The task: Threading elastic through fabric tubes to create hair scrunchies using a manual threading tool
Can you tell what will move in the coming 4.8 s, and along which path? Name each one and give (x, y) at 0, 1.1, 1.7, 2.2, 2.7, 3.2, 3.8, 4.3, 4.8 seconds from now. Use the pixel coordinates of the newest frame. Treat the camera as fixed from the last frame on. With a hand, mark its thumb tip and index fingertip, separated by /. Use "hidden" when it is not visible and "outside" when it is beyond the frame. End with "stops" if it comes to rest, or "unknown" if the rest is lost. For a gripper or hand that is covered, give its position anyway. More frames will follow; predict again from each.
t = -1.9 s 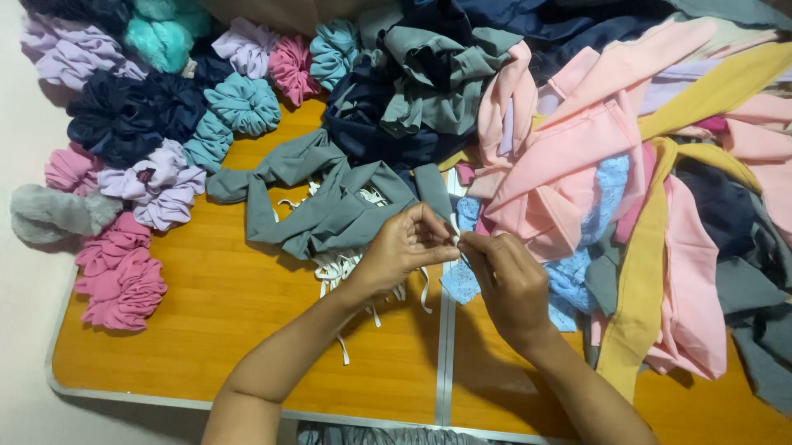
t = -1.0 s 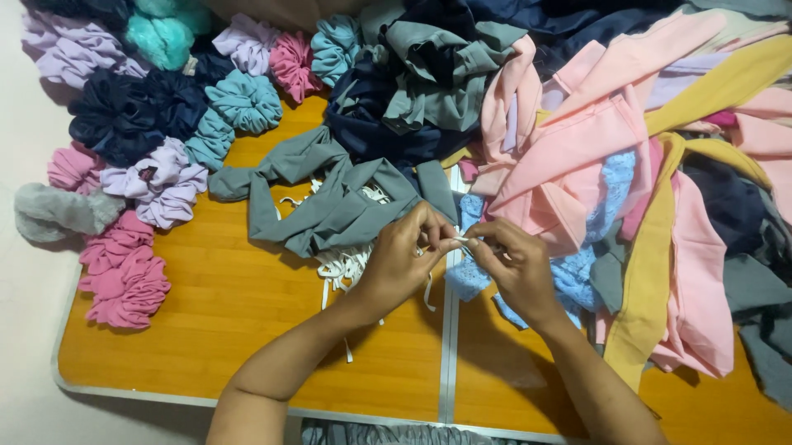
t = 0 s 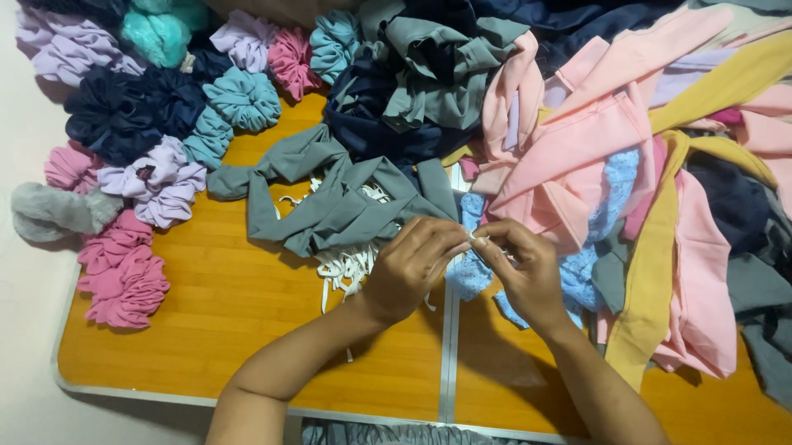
white elastic strip: (471, 239) (475, 235) (473, 241) (476, 254) (486, 254) (508, 249) (502, 267) (474, 242) (477, 225)
thin metal threading tool: hidden (481, 251) (480, 264) (479, 275) (500, 279) (534, 298) (551, 313) (550, 322) (515, 286)
left hand: (471, 241)/(471, 238) (460, 235)/(458, 233) (468, 242)/(470, 231) (477, 257)/(474, 246) (475, 258)/(481, 248) (473, 248)/(474, 239) (479, 261)/(481, 255) (469, 248)/(472, 238) (464, 241)/(462, 233)
right hand: (473, 238)/(469, 230) (498, 231)/(492, 235) (483, 240)/(476, 231) (485, 250)/(483, 247) (498, 242)/(501, 228) (545, 231)/(576, 223) (537, 255)/(542, 231) (478, 239)/(481, 236) (492, 212)/(486, 218)

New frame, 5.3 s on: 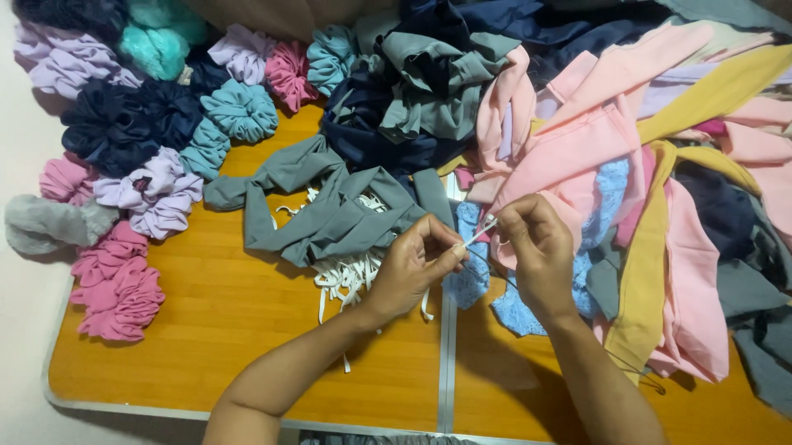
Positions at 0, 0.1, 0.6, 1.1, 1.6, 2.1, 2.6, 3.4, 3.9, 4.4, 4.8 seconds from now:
white elastic strip: (479, 234) (476, 233) (468, 238) (481, 229) (468, 250) (475, 257) (451, 249) (453, 257) (465, 253) (452, 267) (462, 269)
thin metal threading tool: (510, 287) (510, 287) (526, 316) (527, 315) (540, 324) (527, 313) (532, 323) (539, 330) (487, 296) (455, 272) (462, 271)
left hand: (466, 247)/(459, 243) (466, 249)/(459, 243) (458, 249)/(458, 246) (462, 248)/(458, 242) (455, 245)/(453, 239) (436, 239)/(434, 230) (445, 254)/(442, 244) (443, 253)/(441, 244) (399, 224)/(398, 218) (374, 215)/(367, 211) (365, 207)/(361, 201)
right hand: (506, 207)/(498, 217) (500, 208)/(493, 218) (485, 220)/(481, 226) (512, 201)/(506, 218) (481, 253)/(483, 252) (501, 276)/(503, 278) (486, 251)/(459, 230) (458, 261)/(452, 257) (529, 282)/(523, 288) (534, 322)/(530, 327) (560, 332)/(560, 345)

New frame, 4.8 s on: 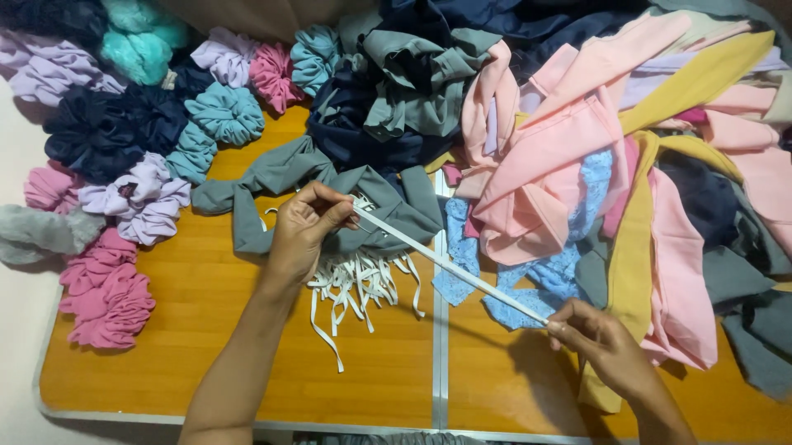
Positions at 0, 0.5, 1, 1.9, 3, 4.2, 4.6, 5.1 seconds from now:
white elastic strip: (450, 266) (480, 254) (595, 221) (565, 276) (552, 277) (539, 283) (551, 291) hidden
thin metal threading tool: (450, 268) (480, 258) (593, 223) (562, 276) (549, 279) hidden hidden hidden
long grey-green fabric tube: (314, 183) (314, 183) (317, 209) (317, 210) (316, 213) (327, 218) (326, 220) (336, 220)
left hand: (351, 207)/(347, 201) (379, 191)/(378, 181) (429, 235)/(422, 222) (419, 229)/(417, 217) (426, 243)/(428, 232) (495, 300)/(500, 225) (444, 264)/(454, 263) (541, 274)/(544, 279)
right hand: (551, 325)/(551, 338) (584, 319)/(579, 327) (677, 313)/(672, 318) (665, 328)/(664, 338) (648, 318)/(643, 326) (558, 295)/(562, 298) (569, 300)/(574, 309) (561, 292)/(559, 289)

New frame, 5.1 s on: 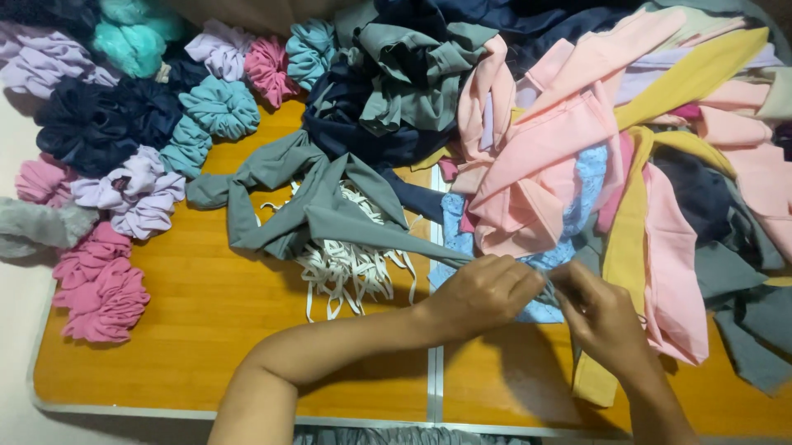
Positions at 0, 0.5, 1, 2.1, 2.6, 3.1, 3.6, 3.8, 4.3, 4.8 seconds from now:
long grey-green fabric tube: (328, 219) (400, 227) (363, 236) (352, 217) (346, 225) (412, 220) (366, 248) (374, 231) (368, 232) (376, 229)
left hand: (533, 273)/(536, 278) (405, 227)/(408, 201) (310, 207)/(292, 226) (509, 296)/(527, 230) (489, 269)/(473, 266) (419, 244)/(411, 181) (507, 272)/(502, 282) (507, 311)/(526, 242) (430, 249)/(440, 256) (462, 263)/(460, 273)
right hand: (553, 291)/(552, 288) (607, 314)/(580, 296) (629, 317)/(612, 311) (601, 300)/(591, 298) (577, 296)/(562, 290) (607, 305)/(604, 306) (553, 294)/(552, 294) (575, 299)/(576, 302) (556, 297)/(546, 281) (541, 304)/(536, 273)

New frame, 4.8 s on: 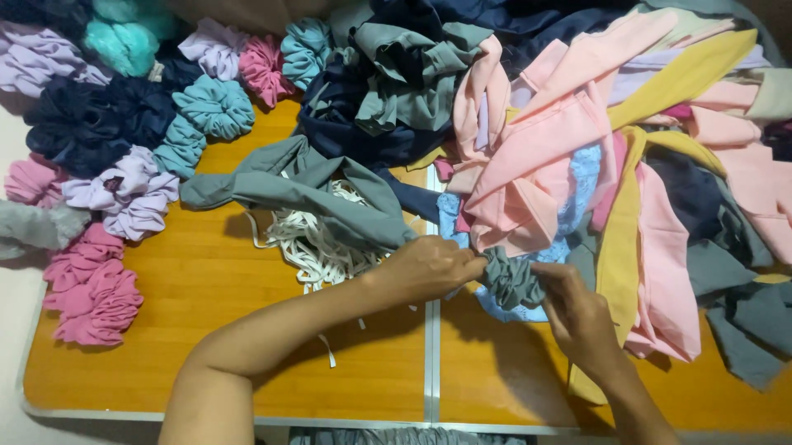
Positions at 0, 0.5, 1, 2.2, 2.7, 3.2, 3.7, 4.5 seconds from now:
long grey-green fabric tube: (377, 226) (380, 235) (418, 249) (410, 222) (467, 260) (459, 236) (429, 230) (480, 260)
left hand: (463, 259)/(461, 269) (455, 280)/(502, 253) (378, 231)/(390, 226) (467, 272)/(536, 258) (460, 234)/(469, 229) (412, 211)/(426, 145) (490, 261)/(518, 260) (495, 264)/(501, 262)
right hand: (541, 300)/(536, 270) (537, 299)/(509, 263) (584, 324)/(550, 287) (578, 316)/(554, 291) (578, 311)/(555, 288) (592, 311)/(572, 289) (580, 308)/(559, 285) (577, 311)/(555, 289)

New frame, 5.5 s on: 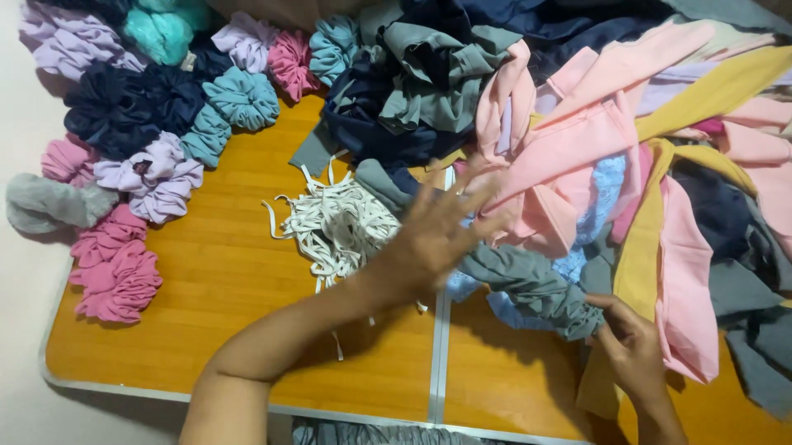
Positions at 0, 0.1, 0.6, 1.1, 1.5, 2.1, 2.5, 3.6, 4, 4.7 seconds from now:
white elastic strip: hidden hidden (393, 188) (394, 183) (400, 184) (396, 182) (394, 182) (376, 178) (402, 185) (414, 190)
long grey-green fabric tube: (520, 276) (514, 270) (531, 282) (508, 264) (514, 266) (510, 265) (512, 263) stops
left hand: (462, 227)/(513, 209) (433, 217)/(453, 180) (505, 267)/(542, 246) (382, 188)/(394, 171) (380, 185)/(386, 177) (376, 173)/(377, 172) (371, 172)/(372, 171) (332, 150)/(326, 149) (372, 168)/(370, 170) (404, 186)/(400, 182)
right hand: (600, 324)/(584, 302) (599, 323)/(584, 300) (595, 318)/(576, 296) (596, 320)/(579, 297) (598, 321)/(583, 297) (596, 318)/(580, 295) (592, 310)/(581, 295) (600, 325)/(592, 307) (605, 320)/(599, 300) (595, 318)/(589, 303)

